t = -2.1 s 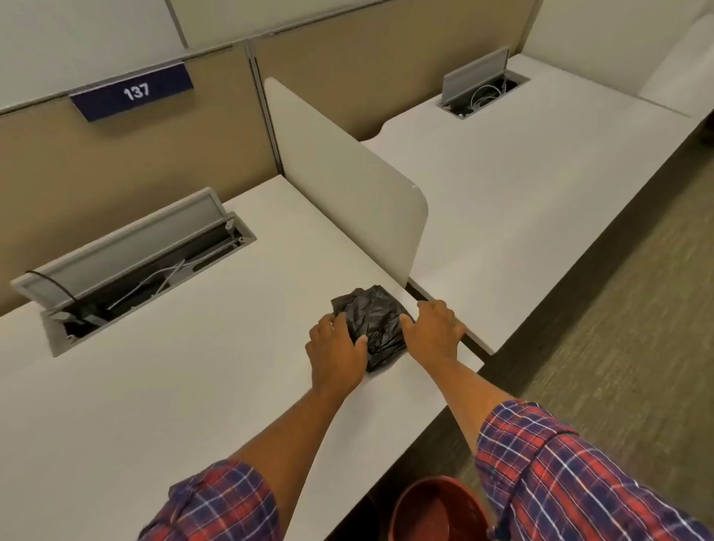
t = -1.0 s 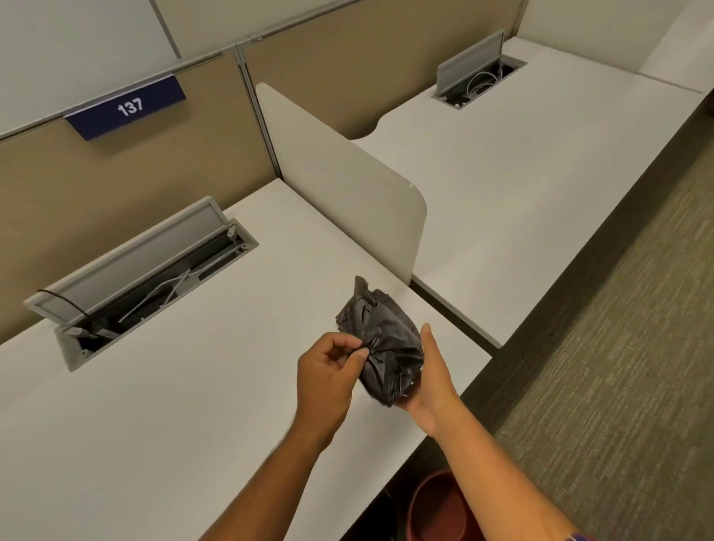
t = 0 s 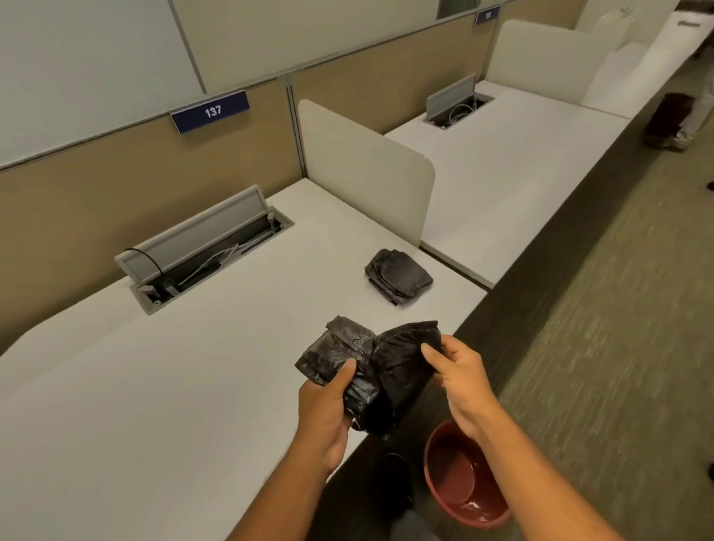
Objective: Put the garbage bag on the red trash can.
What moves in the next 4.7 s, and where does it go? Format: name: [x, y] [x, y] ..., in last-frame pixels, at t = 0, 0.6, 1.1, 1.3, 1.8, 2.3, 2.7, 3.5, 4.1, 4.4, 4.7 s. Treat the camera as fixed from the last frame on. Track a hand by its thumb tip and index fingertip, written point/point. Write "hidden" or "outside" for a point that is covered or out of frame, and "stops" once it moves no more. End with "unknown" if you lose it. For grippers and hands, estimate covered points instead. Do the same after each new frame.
black garbage bag: [373, 368] [508, 431] [627, 475] [687, 525] [647, 508] [591, 501] outside [578, 503] [563, 523] [542, 520] [519, 500]
left hand: [354, 365]/[352, 355] [518, 429]/[518, 417] [583, 436]/[568, 436] [651, 450]/[665, 472] [615, 459]/[613, 475] [523, 462]/[527, 466] [596, 456]/[597, 465] [533, 476]/[550, 461] [454, 507]/[462, 495] [453, 493]/[463, 475] [455, 467]/[458, 459]
right hand: [425, 352]/[417, 343] [523, 410]/[521, 380] [637, 429]/[641, 432] [635, 452]/[653, 455] [636, 463]/[618, 447] [629, 447]/[627, 445] [593, 490]/[566, 433] [584, 497]/[566, 415] [616, 462]/[594, 452] [597, 475]/[577, 458] [564, 451]/[555, 445]

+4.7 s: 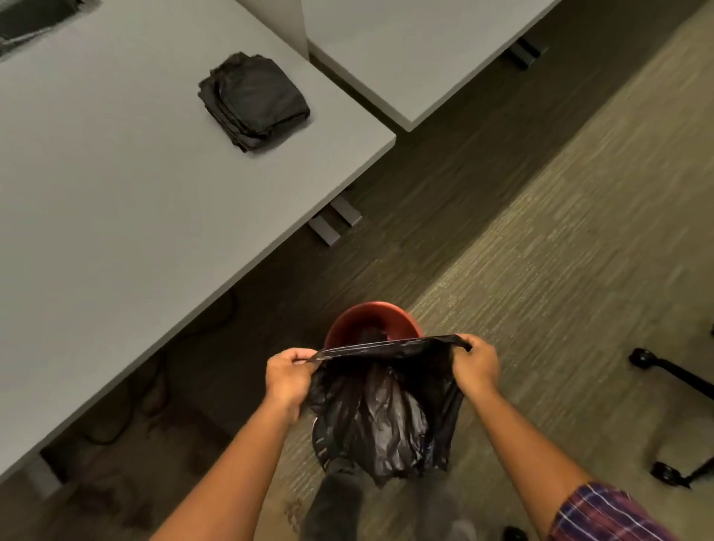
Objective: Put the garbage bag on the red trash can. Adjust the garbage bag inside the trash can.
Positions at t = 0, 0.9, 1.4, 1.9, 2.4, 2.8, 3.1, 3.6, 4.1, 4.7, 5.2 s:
black garbage bag: [383, 406] [372, 327] [373, 344] [376, 347] [376, 350] [376, 357] [374, 361] [372, 353] stops
left hand: [318, 366]/[320, 359] [319, 310]/[326, 313] [320, 336]/[322, 351] [330, 389]/[326, 387] [325, 397]/[325, 386] [328, 390]/[337, 384] [327, 396]/[333, 385] [318, 382]/[322, 376] [321, 350]/[325, 351] [331, 325]/[330, 322] [378, 377]/[372, 355]
right hand: [457, 353]/[450, 344] [413, 288]/[407, 294] [424, 331]/[424, 331] [442, 365]/[445, 365] [448, 379]/[440, 375] [428, 387]/[420, 381] [420, 389]/[410, 384] [430, 367]/[424, 365] [418, 334]/[419, 331] [391, 311]/[389, 310] [379, 354]/[374, 347]

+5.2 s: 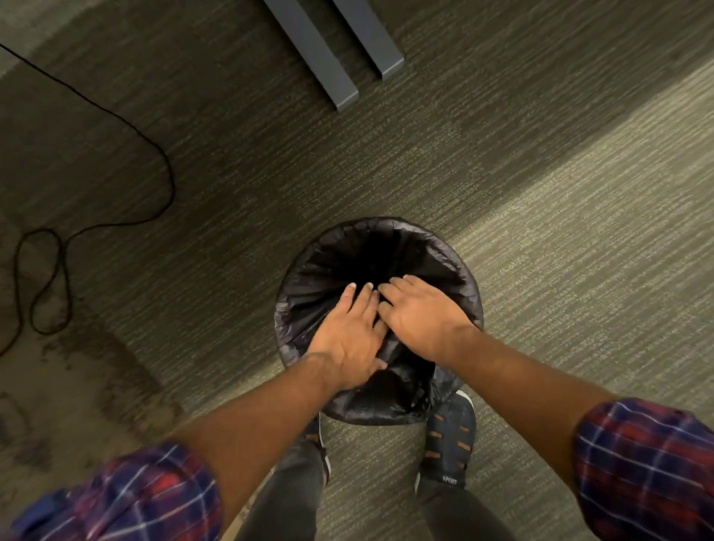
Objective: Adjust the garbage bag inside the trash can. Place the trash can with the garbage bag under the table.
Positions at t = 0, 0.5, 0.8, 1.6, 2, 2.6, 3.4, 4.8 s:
black garbage bag: [378, 312] [376, 314] [380, 319] [377, 320] [357, 324] [376, 318] [375, 321] [303, 214]
red trash can: [378, 321] [378, 321] [378, 321] [378, 321] [378, 321] [378, 321] [375, 323] [307, 220]
left hand: [382, 357]/[378, 313] [365, 353]/[359, 316] [373, 289]/[382, 281] [356, 351]/[346, 319] [290, 323]/[275, 298] [271, 322]/[290, 314] [278, 361]/[281, 354] [254, 292]/[254, 283]
right hand: [392, 318]/[384, 301] [385, 330]/[388, 291] [367, 357]/[379, 322] [386, 289]/[382, 281] [360, 268]/[357, 256] [377, 204]/[390, 196] [521, 320]/[522, 319] [389, 249]/[396, 232]

